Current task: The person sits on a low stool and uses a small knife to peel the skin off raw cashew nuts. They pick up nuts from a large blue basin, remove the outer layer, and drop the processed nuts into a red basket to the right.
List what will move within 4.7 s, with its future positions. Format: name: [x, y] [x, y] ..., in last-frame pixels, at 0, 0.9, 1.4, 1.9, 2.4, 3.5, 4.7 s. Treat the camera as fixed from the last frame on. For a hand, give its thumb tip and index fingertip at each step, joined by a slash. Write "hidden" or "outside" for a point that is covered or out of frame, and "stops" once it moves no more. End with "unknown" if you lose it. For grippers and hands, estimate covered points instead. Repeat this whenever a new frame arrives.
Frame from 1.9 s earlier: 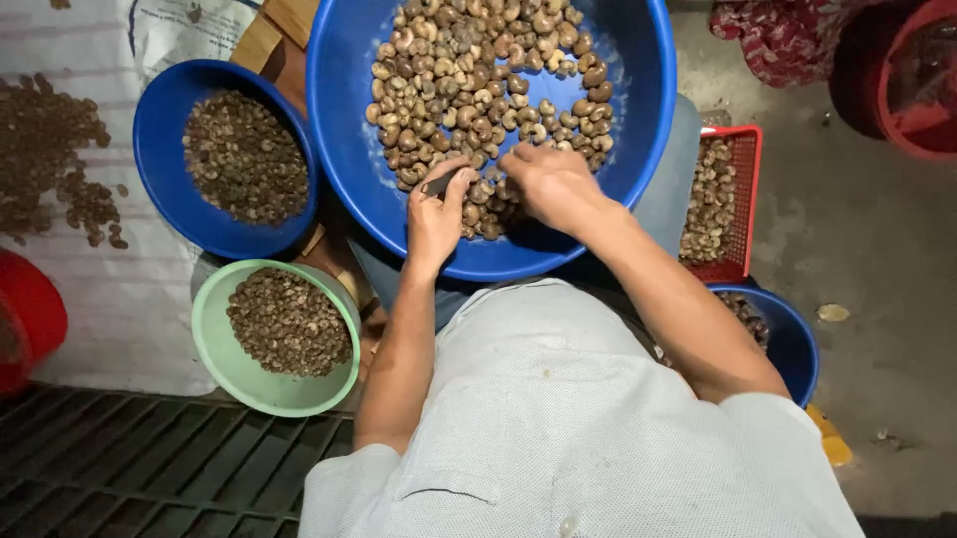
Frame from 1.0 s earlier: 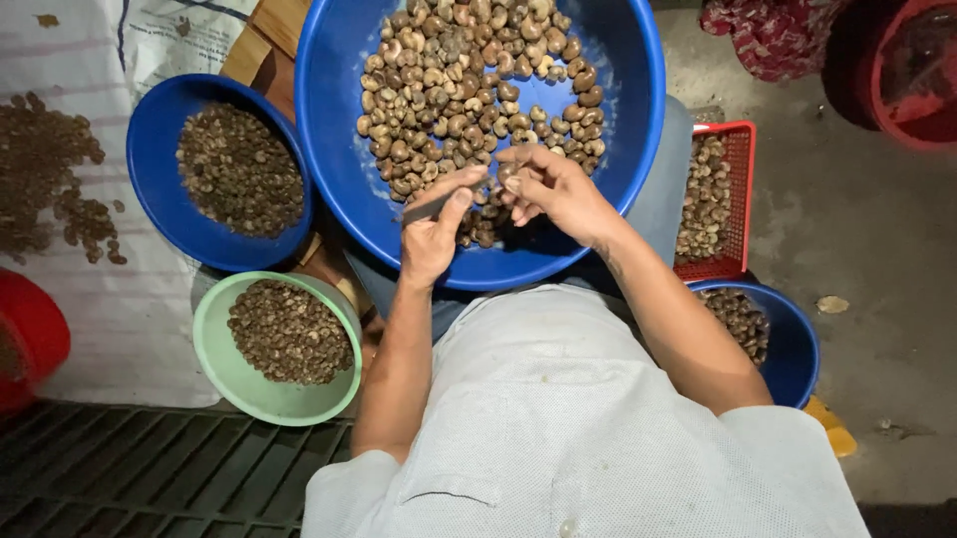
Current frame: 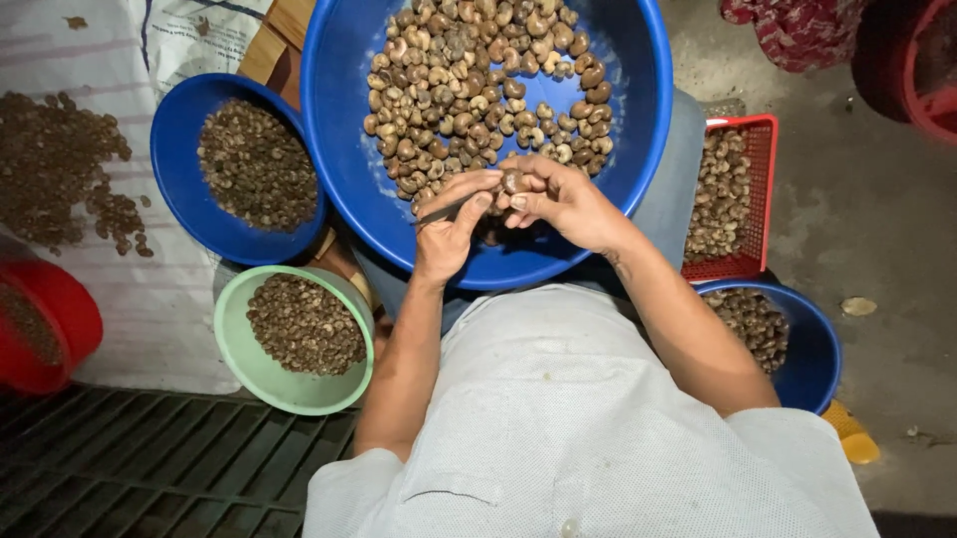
small dark knife: [444, 214] [448, 224] [444, 214] [452, 212] [447, 213] hidden [459, 174]
left hand: [491, 194]/[498, 180] [501, 200]/[507, 185] [482, 189]/[497, 174] [496, 198]/[506, 183] [492, 195]/[501, 184] [504, 222]/[496, 192] [473, 183]/[459, 169]
right hand: [519, 196]/[503, 161] [519, 199]/[506, 176] [522, 188]/[509, 167] [515, 202]/[509, 163] [510, 211]/[509, 171] [777, 267]/[776, 269] [426, 535]/[412, 502]

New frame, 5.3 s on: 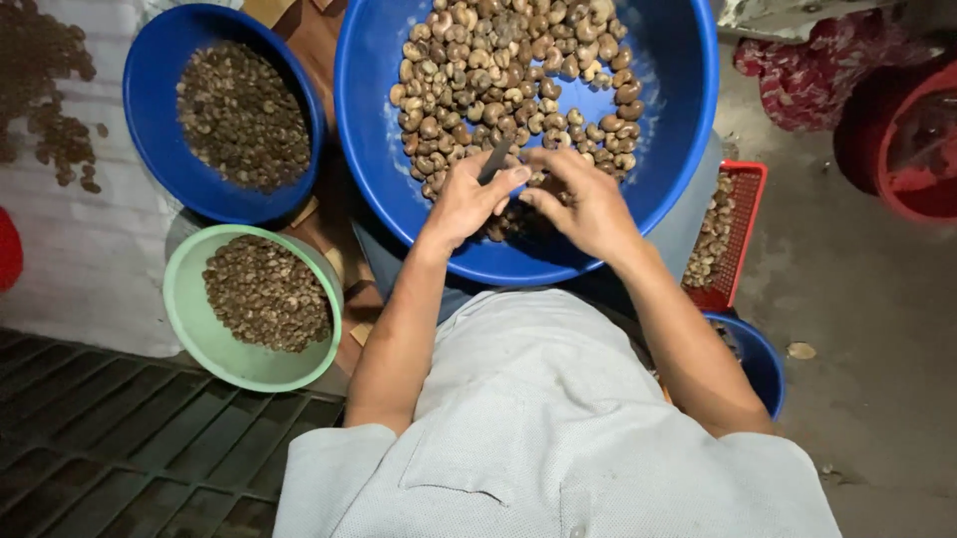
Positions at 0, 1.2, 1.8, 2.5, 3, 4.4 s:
small dark knife: [492, 164] [484, 179] [473, 177] [480, 180] [481, 182] [504, 183]
left hand: [527, 171]/[524, 182] [521, 168]/[530, 157] [511, 161]/[523, 154] [514, 167]/[527, 153] [519, 172]/[530, 161] [521, 182]/[534, 179]
right hand: [527, 196]/[526, 157] [538, 173]/[547, 154] [532, 179]/[543, 156] [544, 173]/[540, 158] [549, 176]/[544, 153] [734, 252]/[748, 243]

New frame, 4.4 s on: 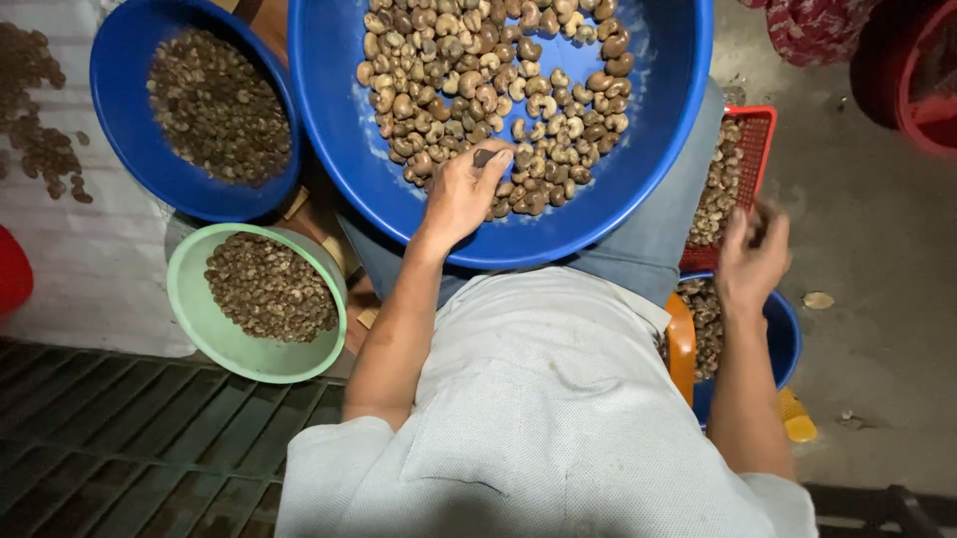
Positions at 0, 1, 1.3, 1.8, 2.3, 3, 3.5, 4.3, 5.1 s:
small dark knife: [483, 157] [442, 139] [445, 155] [459, 167] [458, 165] [459, 165] [459, 165] [468, 168] [476, 175]
left hand: [501, 155]/[516, 149] [463, 127]/[487, 113] [466, 142]/[495, 129] [492, 155]/[514, 145] [499, 155]/[514, 145] [495, 149]/[517, 138] [493, 147]/[514, 132] [508, 153]/[524, 141] [524, 159]/[536, 141]
right hand: [739, 211]/[754, 200] [535, 164]/[518, 152] [533, 158]/[530, 116] [534, 167]/[528, 123] [536, 169]/[529, 131] [536, 163]/[530, 126] [537, 161]/[529, 122] [543, 148]/[526, 122] [556, 148]/[529, 118]

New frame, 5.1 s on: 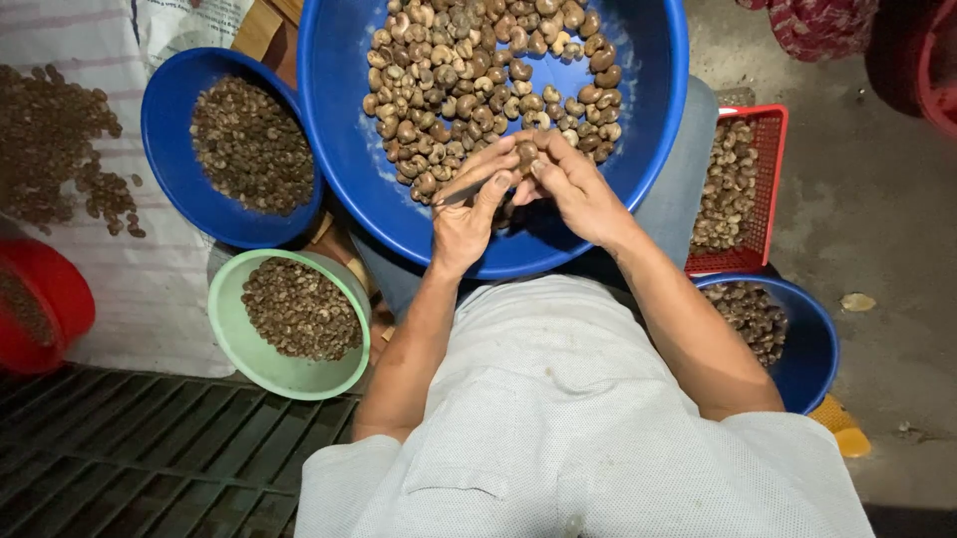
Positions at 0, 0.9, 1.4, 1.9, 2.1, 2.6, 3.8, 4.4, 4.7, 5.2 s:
small dark knife: [464, 193] [454, 180] [471, 193] [444, 191] [429, 190] [430, 192] [441, 207] [425, 210] [424, 210] [436, 202]
left hand: [507, 174]/[517, 157] [482, 167]/[497, 156] [495, 184]/[509, 175] [470, 179]/[479, 167] [453, 174]/[458, 161] [448, 174]/[456, 157] [476, 192]/[488, 177] [469, 186]/[477, 174] stops
right hand: [540, 162]/[515, 136] [658, 149]/[653, 122] [726, 310]/[745, 324] [559, 189]/[549, 175] [516, 191]/[505, 190] [534, 186]/[518, 174] [505, 192]/[502, 153] [509, 188]/[494, 155] [511, 187]/[490, 154] [510, 180]/[499, 157]

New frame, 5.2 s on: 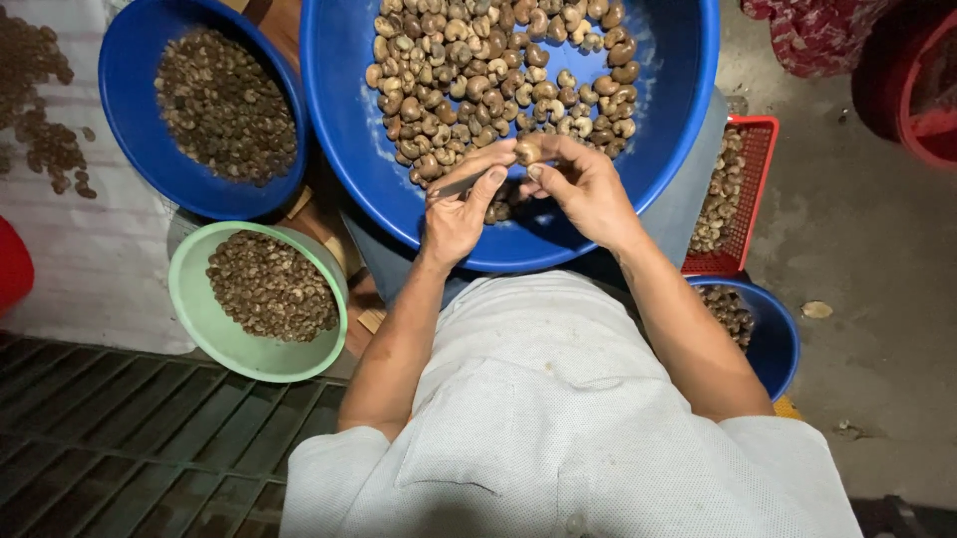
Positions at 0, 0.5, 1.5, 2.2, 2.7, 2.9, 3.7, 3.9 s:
left hand: [499, 167]/[512, 155] [503, 173]/[515, 163] [510, 176]/[520, 163] [498, 162]/[509, 151] [501, 159]/[510, 146] [497, 159]/[505, 144] [479, 157]/[492, 142] [499, 169]/[511, 151]
right hand: [534, 168]/[524, 143] [534, 177]/[536, 148] [522, 182]/[527, 143] [753, 206]/[773, 206] [721, 280]/[739, 278] [740, 186]/[745, 170] [531, 183]/[527, 166] [549, 166]/[533, 144]

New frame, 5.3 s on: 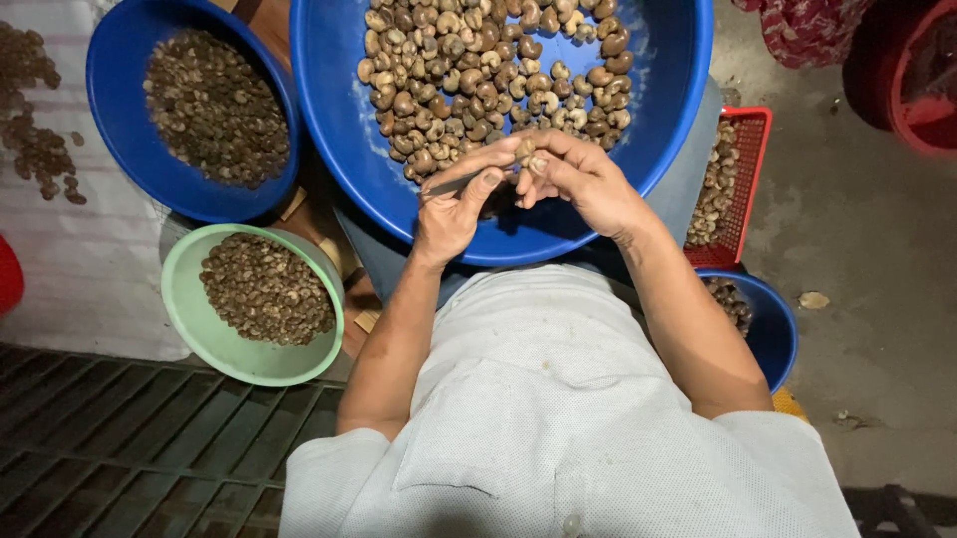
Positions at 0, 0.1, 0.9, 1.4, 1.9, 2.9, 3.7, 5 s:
small dark knife: [452, 184] [450, 182] [457, 180] [454, 176] [460, 175] [451, 173] [441, 161] [416, 158]
brown cashew nut: [526, 152] [525, 155] [527, 164] [530, 147] [537, 147] [527, 160] [651, 149] hidden
left hand: [494, 170]/[509, 156] [490, 168]/[508, 154] [497, 166]/[511, 151] [494, 160]/[510, 147] [500, 160]/[515, 150] [483, 162]/[496, 151] [472, 147]/[482, 139] [441, 139]/[449, 117]
right hand: [539, 158]/[514, 141] [540, 158]/[514, 141] [530, 164]/[526, 148] [536, 156]/[536, 136] [534, 163]/[534, 132] [524, 174]/[530, 142] [636, 162]/[660, 130] [506, 178]/[499, 157]

